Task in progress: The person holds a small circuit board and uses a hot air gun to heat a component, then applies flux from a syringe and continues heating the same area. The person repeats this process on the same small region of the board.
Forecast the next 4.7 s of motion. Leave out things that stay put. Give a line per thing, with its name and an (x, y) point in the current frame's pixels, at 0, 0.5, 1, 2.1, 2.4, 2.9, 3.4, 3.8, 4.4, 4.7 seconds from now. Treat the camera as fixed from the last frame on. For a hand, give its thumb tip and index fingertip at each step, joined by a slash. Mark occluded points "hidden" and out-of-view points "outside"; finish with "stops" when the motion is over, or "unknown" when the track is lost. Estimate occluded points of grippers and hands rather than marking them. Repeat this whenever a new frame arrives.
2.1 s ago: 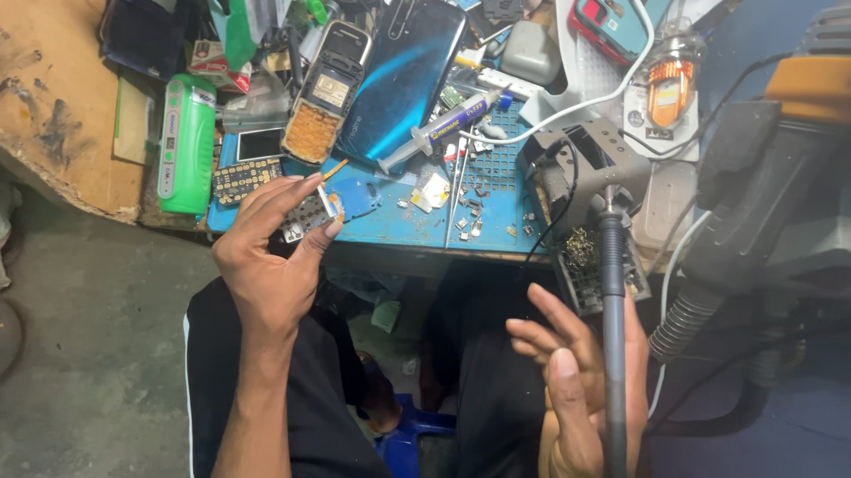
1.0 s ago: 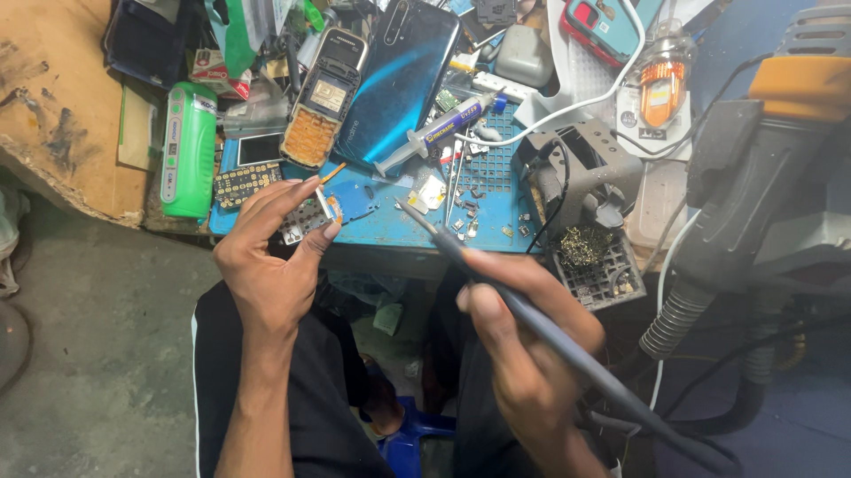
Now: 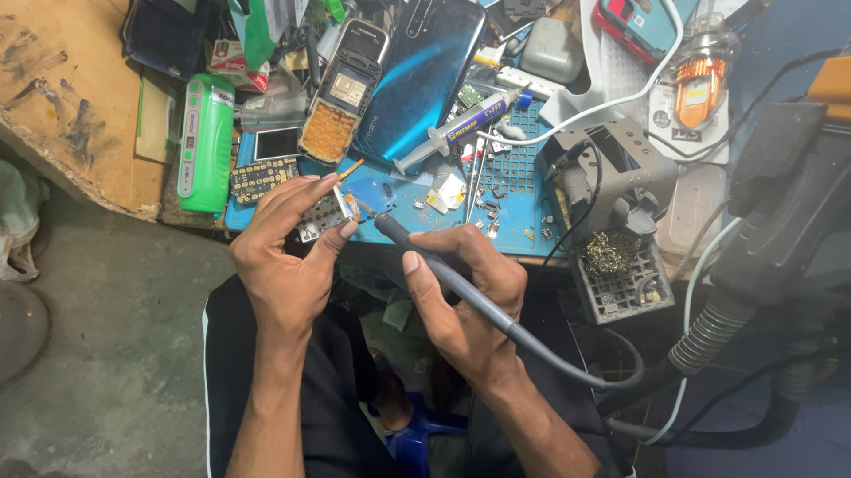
right hand: (412, 256)/(419, 246) (408, 256)/(416, 245) (407, 255)/(412, 246) (410, 262)/(417, 249) (414, 264)/(421, 248) (413, 269)/(420, 254) (417, 271)/(424, 256) stops

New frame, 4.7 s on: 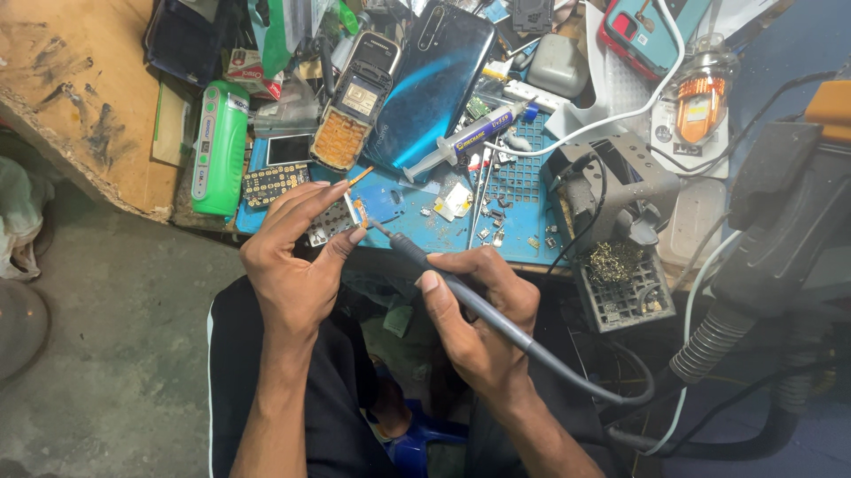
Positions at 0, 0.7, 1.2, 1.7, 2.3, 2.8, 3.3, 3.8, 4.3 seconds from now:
grey soldering iron: (453, 285) (452, 286) (444, 286) (441, 288) (443, 281) (439, 277) (442, 273) (442, 271) (442, 281)
right hand: (429, 279)/(435, 264) (426, 279)/(430, 265) (419, 276)/(426, 262) (417, 275)/(423, 262) (417, 269)/(424, 257) (413, 265)/(422, 251) (418, 261)/(424, 249) (414, 259)/(421, 245) (417, 272)/(424, 259)

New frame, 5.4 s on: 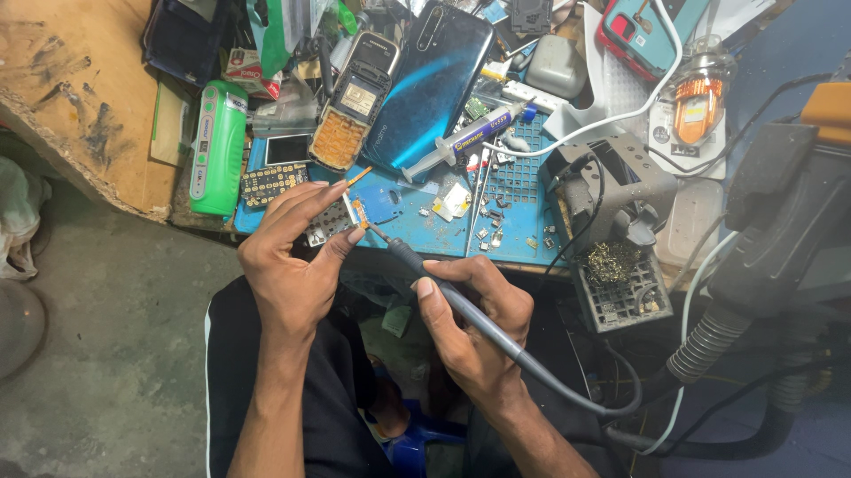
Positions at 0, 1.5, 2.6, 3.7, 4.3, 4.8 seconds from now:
grey soldering iron: (448, 292) (447, 290) (438, 289) (433, 275) (437, 276) (442, 279)
right hand: (424, 283)/(430, 270) (422, 282)/(428, 268) (417, 279)/(421, 265) (408, 266)/(414, 252) (411, 266)/(418, 254) (419, 269)/(424, 259)

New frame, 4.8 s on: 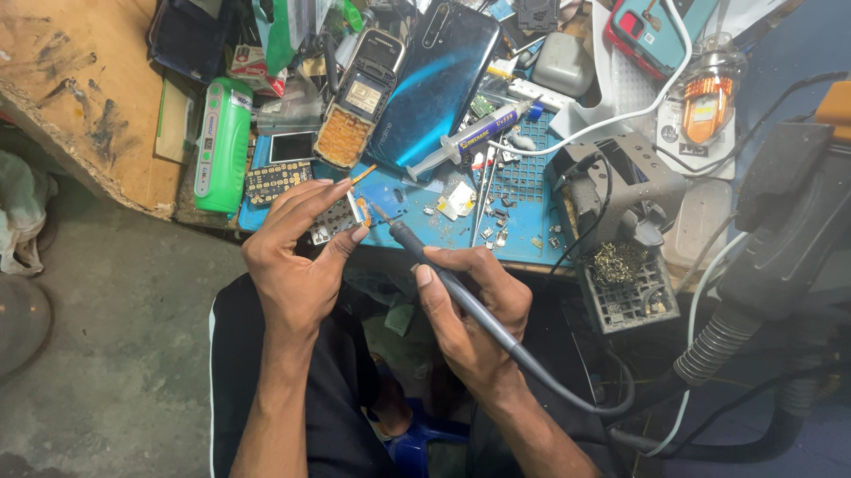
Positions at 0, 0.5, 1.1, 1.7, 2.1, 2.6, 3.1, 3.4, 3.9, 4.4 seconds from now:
right hand: (423, 269)/(428, 259) (424, 275)/(431, 265) (424, 282)/(431, 270) (425, 284)/(431, 272) (425, 286)/(429, 273) (418, 278)/(423, 265) (412, 269)/(416, 258) (410, 267)/(416, 255) (415, 275)/(420, 263) (421, 285)/(425, 271)

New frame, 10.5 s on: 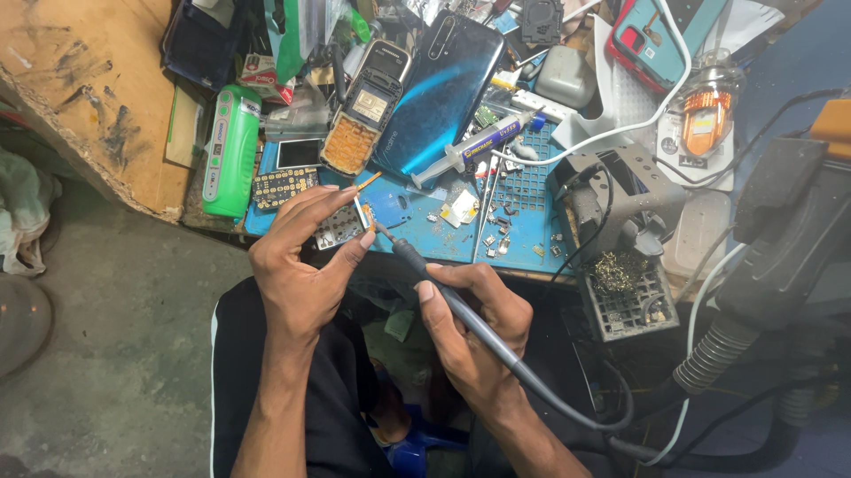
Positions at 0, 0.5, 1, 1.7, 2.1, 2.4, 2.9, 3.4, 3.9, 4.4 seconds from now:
grey soldering iron: (449, 296) (450, 301) (449, 297) (443, 289) (438, 283) (438, 280) (441, 288) (445, 297) (451, 302) (445, 292)
right hand: (426, 286)/(430, 275) (427, 290)/(431, 279) (426, 289)/(430, 277) (419, 279)/(426, 268) (414, 272)/(421, 261) (414, 271)/(421, 260) (416, 278)/(423, 265) (423, 287)/(427, 276) (427, 290)/(431, 281) (421, 282)/(425, 273)

